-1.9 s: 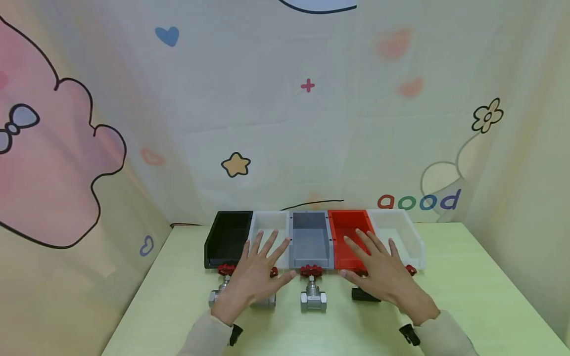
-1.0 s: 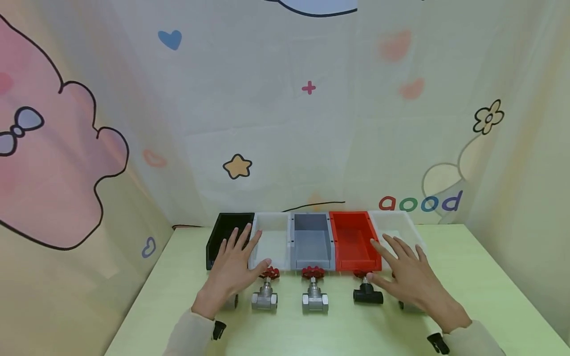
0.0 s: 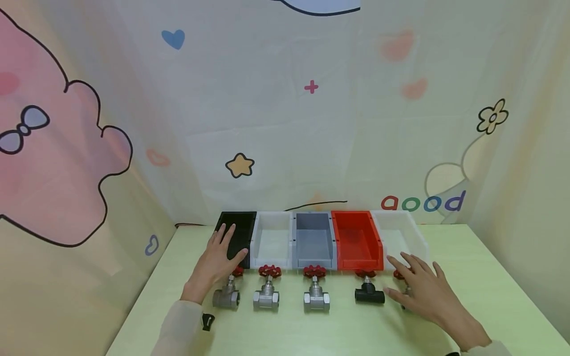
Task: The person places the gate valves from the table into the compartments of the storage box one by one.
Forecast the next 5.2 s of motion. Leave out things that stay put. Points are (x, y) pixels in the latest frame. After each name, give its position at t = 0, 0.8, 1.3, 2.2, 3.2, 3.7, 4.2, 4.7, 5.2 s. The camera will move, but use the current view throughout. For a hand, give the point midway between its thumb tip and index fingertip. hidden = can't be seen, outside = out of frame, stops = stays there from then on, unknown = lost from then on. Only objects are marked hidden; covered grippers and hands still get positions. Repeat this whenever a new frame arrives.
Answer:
silver gate valve with red handwheel: hidden (409, 289) (409, 289) (409, 290) (409, 289) (412, 290) (412, 284) (410, 271) (410, 262)
left hand: (246, 234) (231, 233) (221, 237) stops
right hand: (382, 268) (391, 285) (398, 289) (398, 295) (400, 294) (403, 296) (404, 292) (403, 281) (401, 272)

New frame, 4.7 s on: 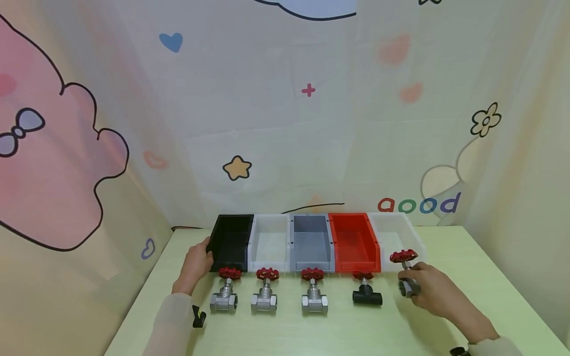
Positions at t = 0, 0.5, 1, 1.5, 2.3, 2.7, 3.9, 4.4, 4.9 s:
silver gate valve with red handwheel: (407, 273) (406, 263) (408, 253) (411, 242) (403, 235) (401, 235) (396, 236) stops
right hand: (400, 283) (398, 273) (400, 263) (401, 253) (394, 244) (392, 242) (387, 243) stops

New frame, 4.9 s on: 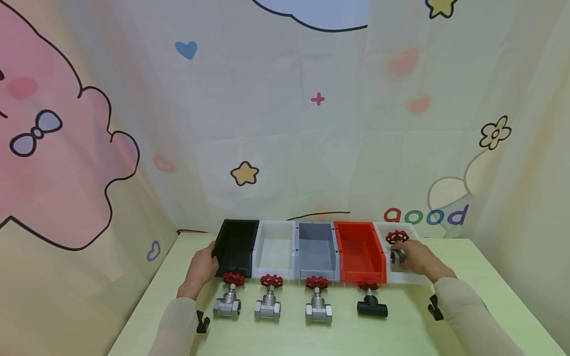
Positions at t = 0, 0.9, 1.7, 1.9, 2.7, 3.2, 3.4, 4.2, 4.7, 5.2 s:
right hand: (390, 254) (386, 257) (388, 257) (389, 257) (390, 252) (388, 250) (386, 247) (384, 251) (377, 264) (371, 277)

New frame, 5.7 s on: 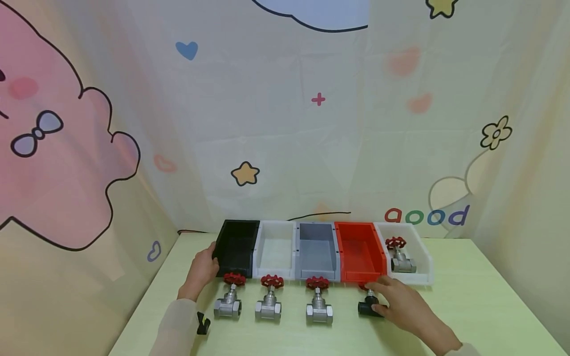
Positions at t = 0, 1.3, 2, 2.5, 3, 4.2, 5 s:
black gate valve with red handwheel: (371, 301) (372, 300) (371, 300) (372, 300) (372, 301) (370, 285) (371, 265)
right hand: (366, 291) (363, 302) (363, 302) (363, 303) (364, 304) (361, 290) (363, 271)

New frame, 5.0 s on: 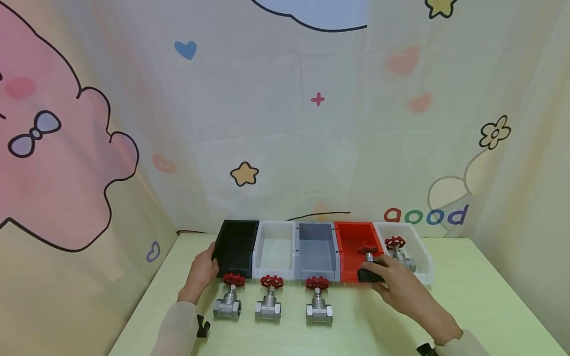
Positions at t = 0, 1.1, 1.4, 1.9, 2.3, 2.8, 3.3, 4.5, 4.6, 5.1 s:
black gate valve with red handwheel: (371, 265) (367, 245) (367, 242) (364, 237) (361, 237) (357, 240) (356, 244) (353, 252) stops
right hand: (363, 271) (359, 252) (360, 250) (356, 245) (354, 244) (350, 245) (350, 248) (348, 254) stops

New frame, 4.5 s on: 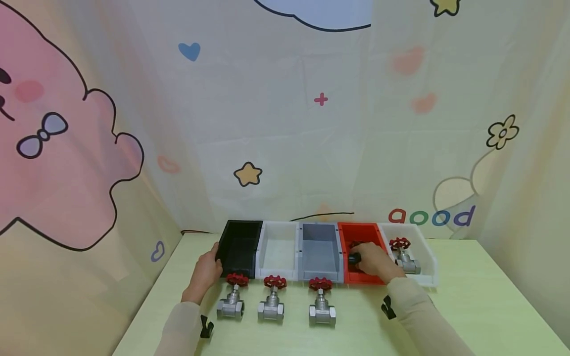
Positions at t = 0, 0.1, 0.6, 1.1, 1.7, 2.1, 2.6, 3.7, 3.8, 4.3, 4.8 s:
right hand: (352, 255) (352, 255) (353, 256) (353, 256) (353, 251) (353, 246) (354, 241) (344, 246) (343, 247) (337, 256) (330, 266)

